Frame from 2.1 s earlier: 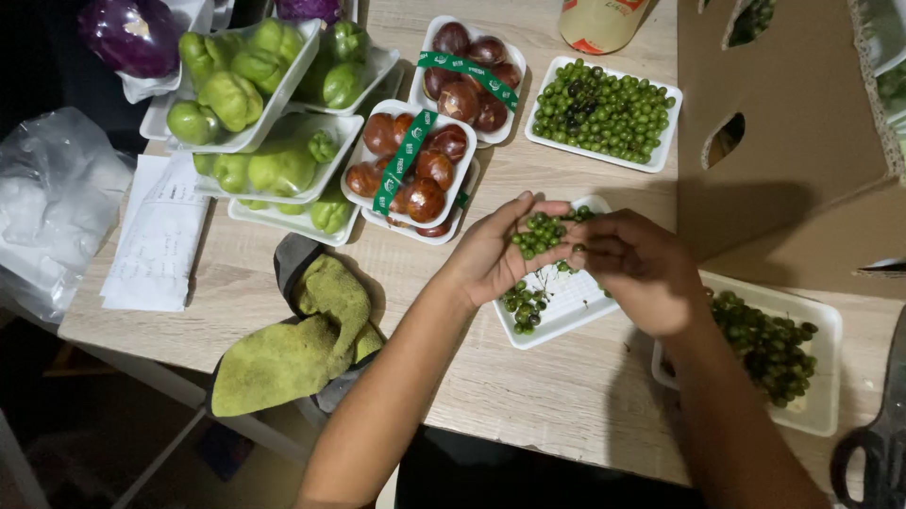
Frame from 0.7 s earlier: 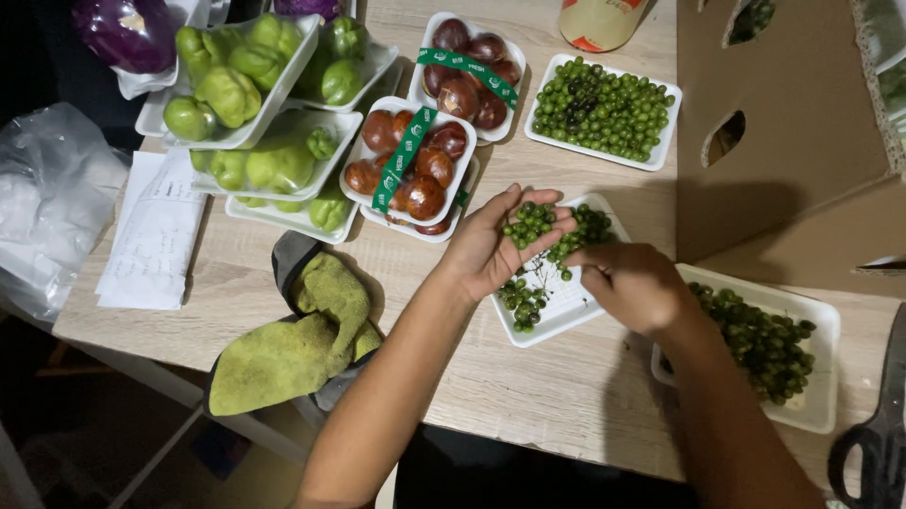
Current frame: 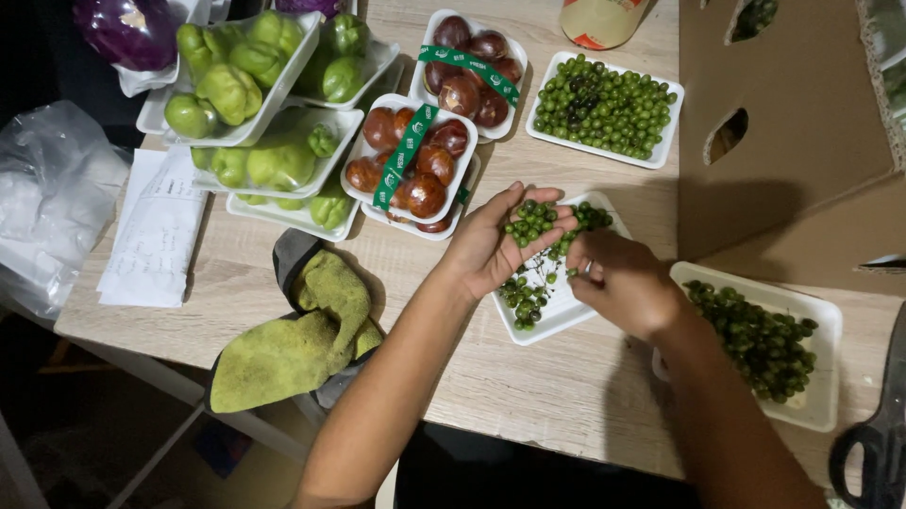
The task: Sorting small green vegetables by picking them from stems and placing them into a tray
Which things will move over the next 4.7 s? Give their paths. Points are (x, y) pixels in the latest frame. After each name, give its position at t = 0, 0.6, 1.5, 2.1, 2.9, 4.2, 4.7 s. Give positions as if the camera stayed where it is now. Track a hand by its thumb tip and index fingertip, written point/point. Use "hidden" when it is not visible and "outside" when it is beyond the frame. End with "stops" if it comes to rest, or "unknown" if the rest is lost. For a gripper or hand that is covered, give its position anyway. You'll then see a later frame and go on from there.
left hand: (521, 185)/(559, 192) (520, 185)/(557, 192) (518, 185)/(556, 191) (518, 184)/(556, 191) (509, 177)/(561, 190) stops
right hand: (571, 284)/(571, 266) (553, 283)/(547, 276) (564, 270)/(557, 259) (554, 283)/(554, 274) (572, 258)/(578, 260) (570, 209)/(576, 215) (588, 252)/(568, 242)

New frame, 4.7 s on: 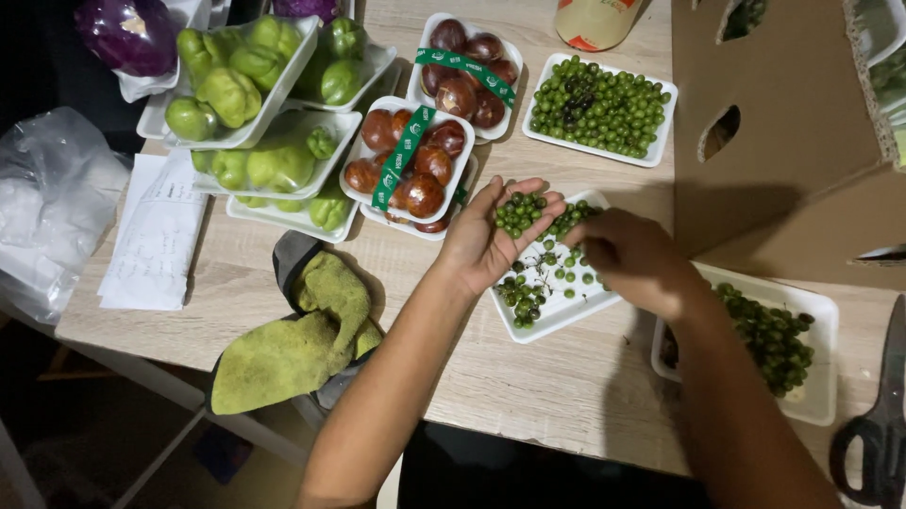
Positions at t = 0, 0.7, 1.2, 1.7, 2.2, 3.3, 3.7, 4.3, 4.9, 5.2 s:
right hand: (585, 249)/(565, 240) (586, 295)/(582, 285) (573, 273)/(555, 270) (562, 290)/(563, 285) (574, 293)/(571, 287) (559, 285)/(545, 271) (573, 267)/(558, 249) (550, 304)/(551, 292) (561, 260)/(555, 268) (562, 252)/(547, 242)

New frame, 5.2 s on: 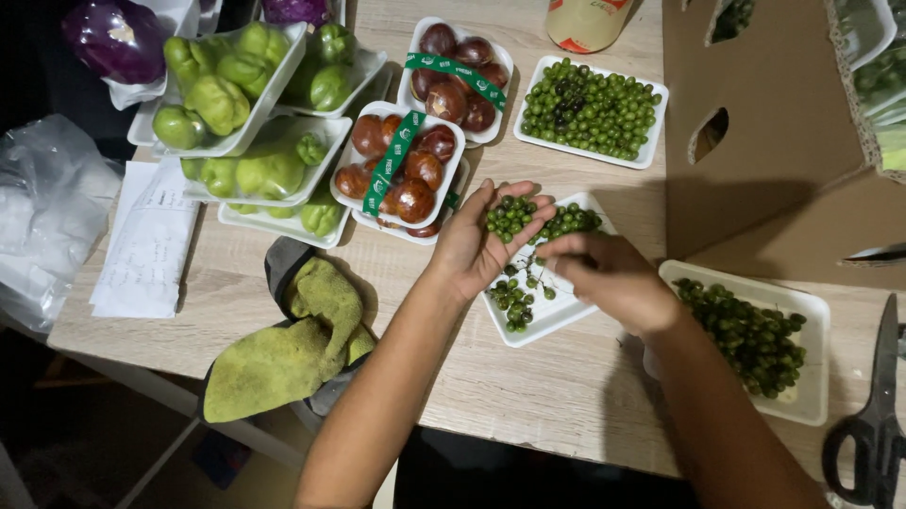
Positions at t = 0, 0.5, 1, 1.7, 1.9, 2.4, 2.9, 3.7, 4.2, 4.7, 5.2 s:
handful of small green berries: (508, 218) (514, 218) (518, 224) (505, 212) (504, 194) (567, 204) (579, 215) (555, 217) (634, 124) (651, 51) (636, 80)
left hand: (490, 180)/(531, 183) (499, 185)/(538, 185) (506, 192)/(541, 195) (483, 178)/(526, 173) (475, 168)/(520, 153) (549, 163)/(585, 144) (569, 171)/(605, 114) (531, 137)/(558, 71) (464, 108)/(490, 72) (486, 108)/(506, 92) (517, 165)/(537, 150)
right hand: (552, 257)/(538, 246) (557, 214)/(557, 194) (547, 228)/(542, 210) (598, 184)/(591, 186) (601, 183)/(570, 170) (593, 170)/(564, 160) (577, 168)/(550, 164) (567, 181)/(549, 182) (672, 94)/(637, 85) (680, 25)/(657, 7) (656, 8)/(641, 38)

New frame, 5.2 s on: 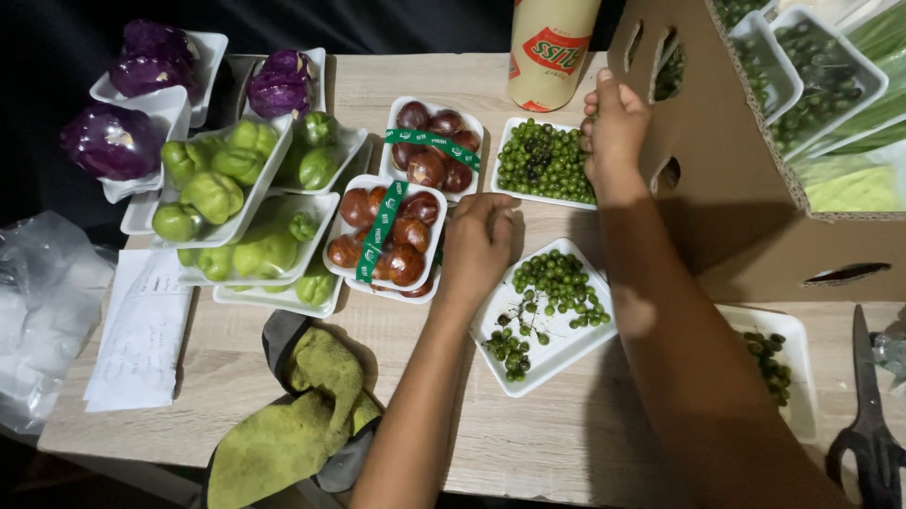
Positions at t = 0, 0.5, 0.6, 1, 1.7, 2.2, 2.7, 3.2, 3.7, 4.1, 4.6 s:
white foam tray with green berries and stems: (544, 315) (544, 315) (544, 315) (544, 315) (544, 315) (544, 315) (546, 320) (547, 353) (552, 370) stops
handful of small green berries: (595, 131) (571, 134) (566, 140) (558, 146) (562, 144) hidden hidden hidden hidden hidden hidden
left hand: (498, 219)/(514, 204) (509, 215)/(513, 201) (510, 214)/(514, 200) (511, 214)/(515, 200) (510, 213)/(514, 199) (514, 243)/(522, 244) (517, 263)/(536, 262) (526, 283)/(545, 286) (534, 272)/(541, 261) (559, 267)/(556, 260) (586, 286)/(588, 283)
right hand: (603, 72)/(593, 97) (550, 121)/(556, 126) (546, 130)/(553, 135) (541, 144)/(547, 143) (547, 138)/(548, 136) (568, 121)/(560, 124) (581, 117)/(571, 118) (587, 111)/(576, 112) (595, 85)/(582, 92) (576, 270)/(577, 284) (644, 333)/(630, 323)

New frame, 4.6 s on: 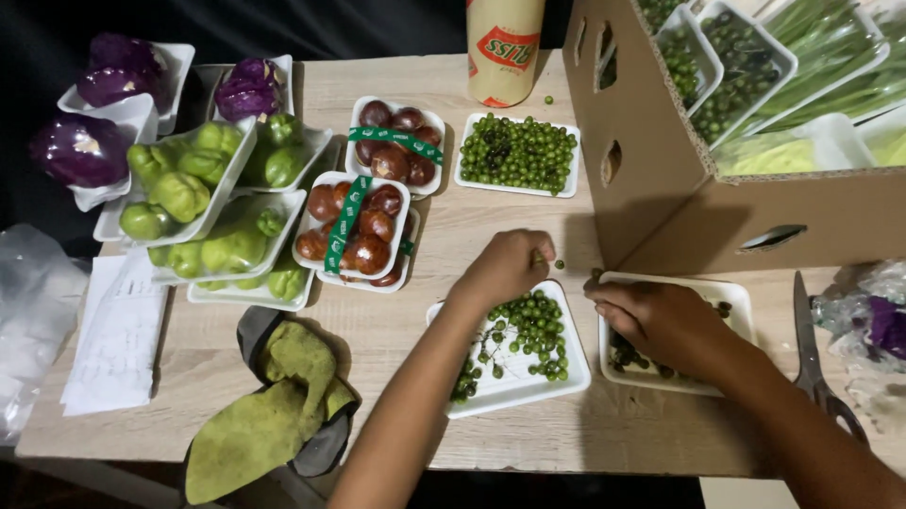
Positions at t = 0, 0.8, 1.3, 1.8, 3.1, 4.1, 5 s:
single small green berry: (559, 263) (600, 270) hidden hidden hidden hidden hidden
left hand: (548, 265)/(551, 263) (593, 271)/(603, 273) (573, 241)/(583, 236) (495, 152)/(498, 152) (498, 137)/(494, 129) (477, 182)/(479, 178) (507, 143)/(515, 130)
right hand: (601, 305)/(590, 298) (628, 300)/(611, 291) (572, 238)/(553, 226) (556, 96)/(553, 86) (492, 125)/(492, 123) (563, 160)/(555, 152) (548, 199)/(542, 187)

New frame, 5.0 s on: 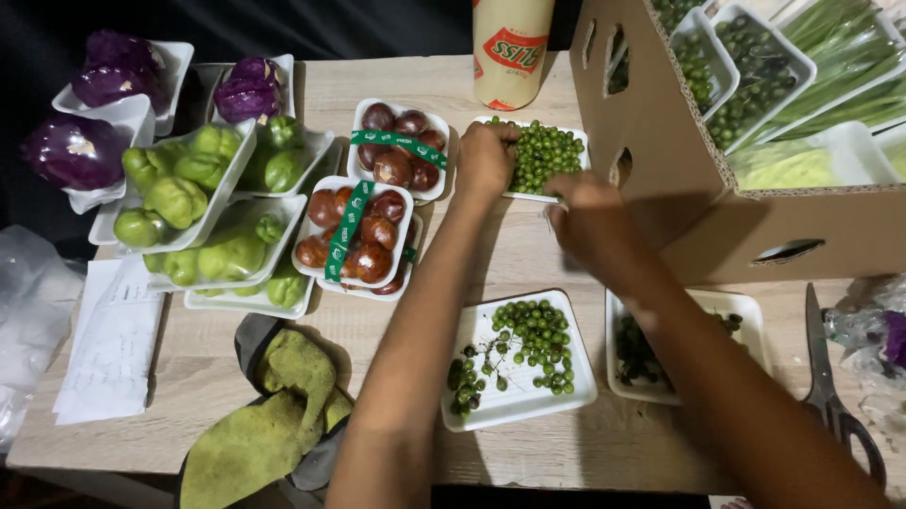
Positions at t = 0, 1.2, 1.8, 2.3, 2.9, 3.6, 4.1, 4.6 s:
white foam tray with green berries and stems: (512, 359) (512, 359) (512, 359) (512, 359) (518, 358) (506, 324) (512, 309) (512, 310)
left hand: (511, 148)/(520, 134) (516, 143)/(519, 138) (567, 202)/(564, 200) (574, 194)/(569, 197) (504, 285)/(498, 263) (432, 317)/(428, 316) (442, 311)/(435, 312) (444, 314)/(431, 301)
right hand: (553, 206)/(547, 194) (563, 294)/(546, 286) (559, 301)/(545, 296) (569, 303)/(555, 297) (548, 305)/(539, 295) (539, 306)/(529, 299) (517, 324)/(498, 318) (519, 307)/(514, 301)

